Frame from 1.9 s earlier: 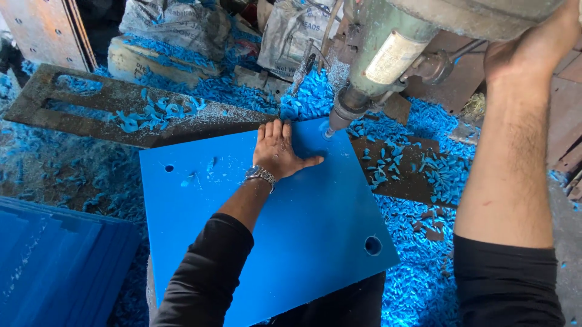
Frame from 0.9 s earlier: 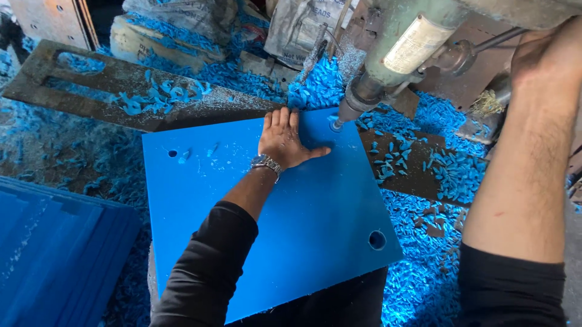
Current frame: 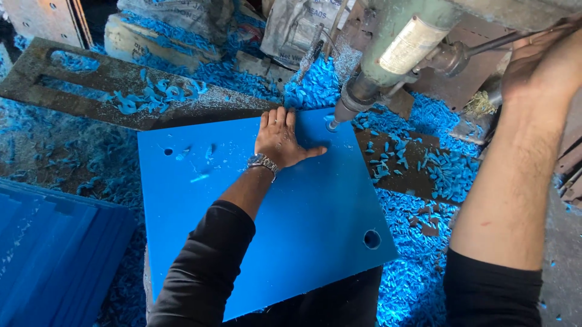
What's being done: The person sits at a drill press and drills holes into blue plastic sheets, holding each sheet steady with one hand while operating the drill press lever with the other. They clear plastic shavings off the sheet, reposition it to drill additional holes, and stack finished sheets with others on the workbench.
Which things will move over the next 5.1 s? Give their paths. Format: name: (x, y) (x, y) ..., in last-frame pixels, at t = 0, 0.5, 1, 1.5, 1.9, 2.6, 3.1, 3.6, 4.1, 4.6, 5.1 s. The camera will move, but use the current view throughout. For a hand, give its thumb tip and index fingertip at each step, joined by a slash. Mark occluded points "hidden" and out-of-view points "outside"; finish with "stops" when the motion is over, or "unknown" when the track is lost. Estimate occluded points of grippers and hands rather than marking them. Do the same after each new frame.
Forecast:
drill press feed lever: (484, 47) (484, 46) (483, 47) (484, 48) (486, 49) (487, 55) (491, 54) (496, 53) (493, 55) (493, 61) (490, 62)
right hand: outside outside/(568, 12) outside/(569, 25) outside/(566, 27) outside/(568, 40) outside/(566, 51) outside/(564, 49) outside/(561, 51) outside/(560, 58) outside/(561, 69) outside/(556, 78)

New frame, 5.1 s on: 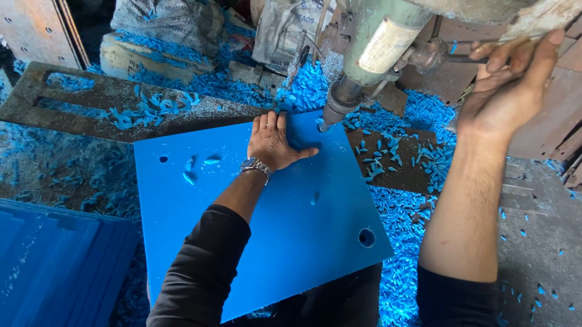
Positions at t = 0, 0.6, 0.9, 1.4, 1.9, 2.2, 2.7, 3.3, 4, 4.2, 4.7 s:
drill press feed lever: (460, 58) (460, 59) (459, 59) (458, 61) (458, 59) (457, 62) (456, 60) (454, 63) (453, 65) (455, 67) (449, 66)
right hand: (563, 48)/(523, 68) (558, 56)/(517, 69) (557, 60)/(514, 72) (551, 63)/(516, 82) (551, 66)/(511, 81) (551, 69)/(511, 85) (547, 72)/(509, 88) (543, 76)/(506, 88) (540, 81)/(502, 95) (538, 83)/(499, 100) (532, 85)/(494, 102)

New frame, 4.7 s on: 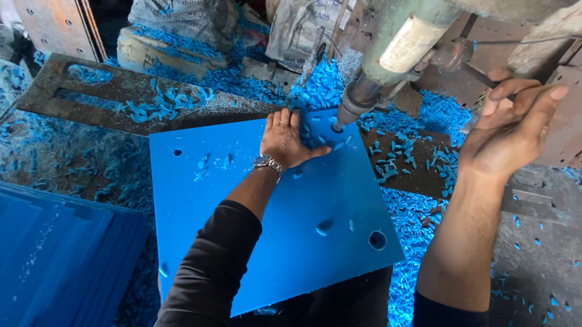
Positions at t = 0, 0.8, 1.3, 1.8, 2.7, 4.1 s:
blue plastic sheet with corner holes: (272, 207) (270, 207) (271, 208) (272, 208) (271, 207) (271, 244)
drill press feed lever: (476, 74) (481, 76) (483, 75) (483, 73) (477, 78) (455, 72)
left hand: (329, 151)/(294, 110) (329, 151)/(295, 110) (329, 151)/(295, 112) (330, 151)/(296, 111) (331, 152)/(296, 111) (337, 194)/(309, 146)
right hand: (565, 97)/(523, 112) (562, 105)/(521, 121) (558, 107)/(517, 120) (562, 103)/(517, 117) (555, 114)/(514, 128) (379, 189)/(381, 183)

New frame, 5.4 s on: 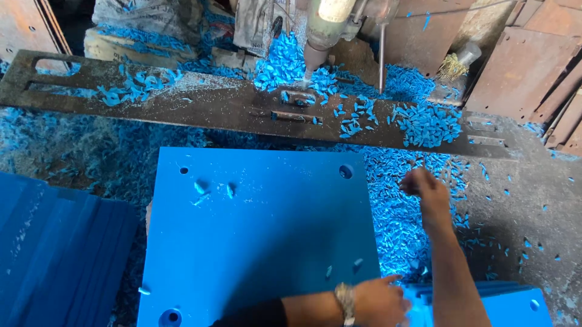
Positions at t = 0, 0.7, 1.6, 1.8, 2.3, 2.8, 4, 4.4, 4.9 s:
blue plastic sheet with corner holes: (262, 241) (227, 204) (226, 209) (244, 212) (261, 189) (263, 184) (272, 174) (265, 173) (266, 172)
drill press feed lever: (384, 16) (384, 16) (384, 16) (384, 16) (384, 16) (384, 16) (384, 16) (384, 16) (394, 8)
left hand: (396, 323)/(398, 318) (312, 325)/(316, 322) (139, 201)/(113, 181) (153, 191)/(139, 171) (188, 159)/(167, 146) (190, 154)/(169, 141) (283, 111)/(253, 75) (290, 101)/(262, 73) (294, 102)/(270, 72)
right hand: (419, 174)/(407, 177) (343, 180)/(360, 171) (323, 262)/(338, 245) (341, 278)/(349, 268) (352, 242)/(365, 233) (354, 240)/(366, 232) (364, 223)/(376, 218) (484, 7)/(477, 24) outside

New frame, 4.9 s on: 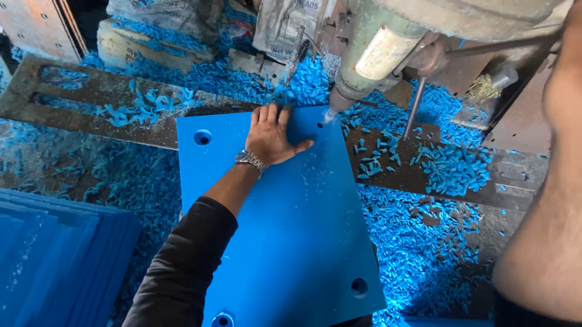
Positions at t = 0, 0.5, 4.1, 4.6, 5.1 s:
drill press feed lever: (436, 57) (434, 102) hidden hidden (441, 57)
left hand: (311, 141)/(288, 105) (317, 151)/(288, 109) stops
right hand: (579, 22)/(557, 16) (424, 164)/(431, 153) unknown

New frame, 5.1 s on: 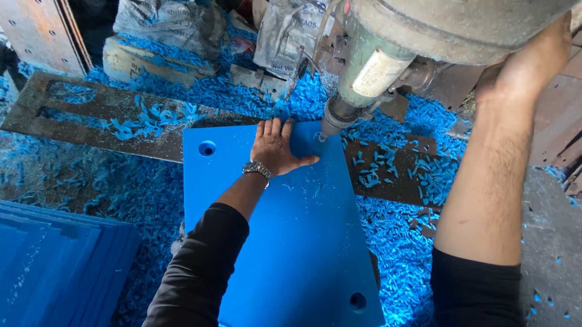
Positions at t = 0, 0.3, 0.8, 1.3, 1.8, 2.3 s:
drill press feed lever: (433, 73) (432, 71) (436, 66) (438, 67) (441, 65) (443, 65)
right hand: outside (559, 12)/outside (567, 13)/outside (565, 14)/(536, 5) (565, 20)/(531, 37) (567, 21)/(537, 39)

